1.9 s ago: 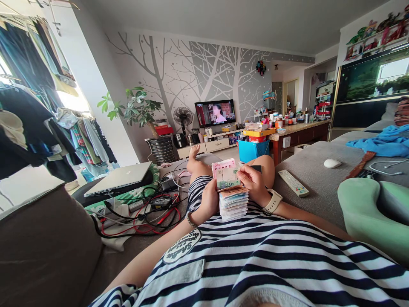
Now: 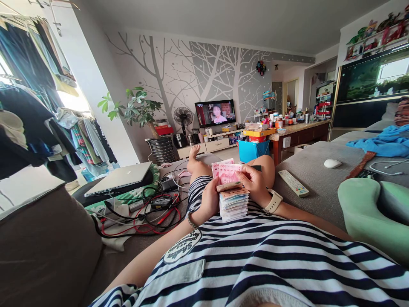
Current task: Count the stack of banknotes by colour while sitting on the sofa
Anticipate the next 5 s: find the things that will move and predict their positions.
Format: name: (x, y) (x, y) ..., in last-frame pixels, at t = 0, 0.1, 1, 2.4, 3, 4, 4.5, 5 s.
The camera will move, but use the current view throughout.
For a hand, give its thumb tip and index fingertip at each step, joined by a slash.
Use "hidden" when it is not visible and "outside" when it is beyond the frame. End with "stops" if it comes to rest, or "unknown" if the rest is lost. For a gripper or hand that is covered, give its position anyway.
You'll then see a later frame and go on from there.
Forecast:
right hand: (236, 173)/(243, 181) (236, 173)/(243, 181) (238, 173)/(240, 182) (246, 172)/(240, 183) (239, 169)/(244, 179) stops

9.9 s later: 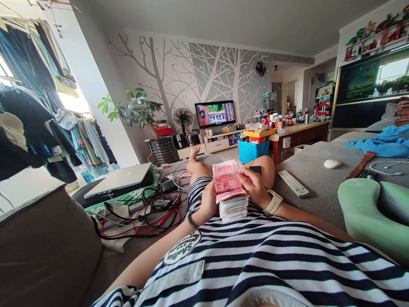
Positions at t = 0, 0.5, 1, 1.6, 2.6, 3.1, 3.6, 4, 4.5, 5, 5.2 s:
left hand: (229, 187)/(228, 188) (221, 186)/(223, 187) (221, 179)/(221, 187) (221, 189)/(223, 188) (225, 186)/(225, 190) (227, 185)/(226, 189) (222, 180)/(222, 187) (223, 179)/(221, 185) (220, 189)/(222, 189) stops

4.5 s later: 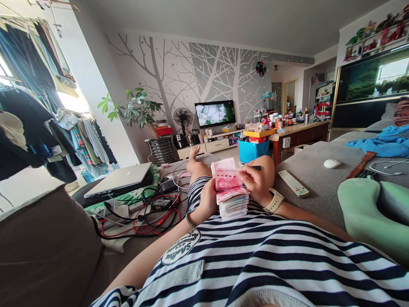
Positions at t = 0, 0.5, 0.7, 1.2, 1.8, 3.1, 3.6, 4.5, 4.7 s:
left hand: (220, 189)/(222, 189) (224, 188)/(222, 188) (223, 188)/(222, 189) (228, 185)/(223, 190) (226, 186)/(225, 189) (221, 178)/(222, 183) (218, 185)/(220, 189) (222, 185)/(220, 192) (221, 187)/(221, 192)

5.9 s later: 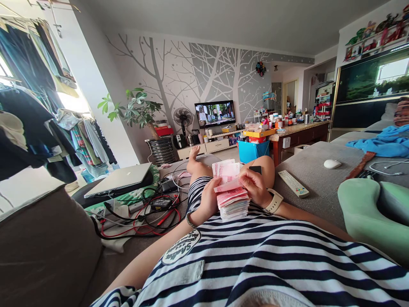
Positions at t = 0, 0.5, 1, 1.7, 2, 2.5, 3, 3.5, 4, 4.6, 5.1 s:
left hand: (221, 178)/(225, 182) (224, 179)/(223, 183) (220, 182)/(222, 186) (220, 186)/(227, 185) (222, 183)/(226, 186) (223, 187)/(225, 189) (224, 187)/(224, 189) (218, 178)/(223, 184) (222, 179)/(223, 184) (222, 189)/(223, 189) (226, 185)/(224, 190)
right hand: (240, 178)/(241, 186) (238, 169)/(244, 177) (241, 169)/(244, 180) (240, 173)/(241, 180) (239, 173)/(241, 182) (239, 174)/(240, 182) (240, 174)/(241, 183) (239, 172)/(243, 182) (238, 170)/(243, 180) (238, 172)/(245, 183) (238, 173)/(242, 182)

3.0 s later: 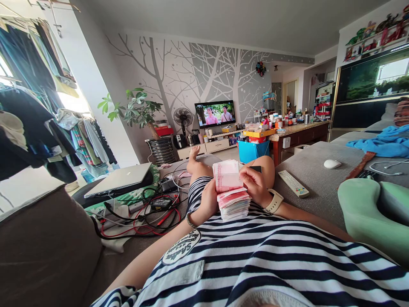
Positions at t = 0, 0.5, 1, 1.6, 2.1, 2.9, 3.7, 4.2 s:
left hand: (224, 187)/(224, 189) (218, 178)/(223, 184) (222, 179)/(223, 184) (222, 189)/(223, 189) (226, 185)/(224, 190) (221, 182)/(223, 185) stops
right hand: (240, 174)/(241, 183) (239, 172)/(243, 182) (238, 170)/(243, 180) (238, 172)/(245, 183) (238, 174)/(242, 182) (240, 176)/(241, 185) (239, 168)/(245, 172) (239, 169)/(245, 179)

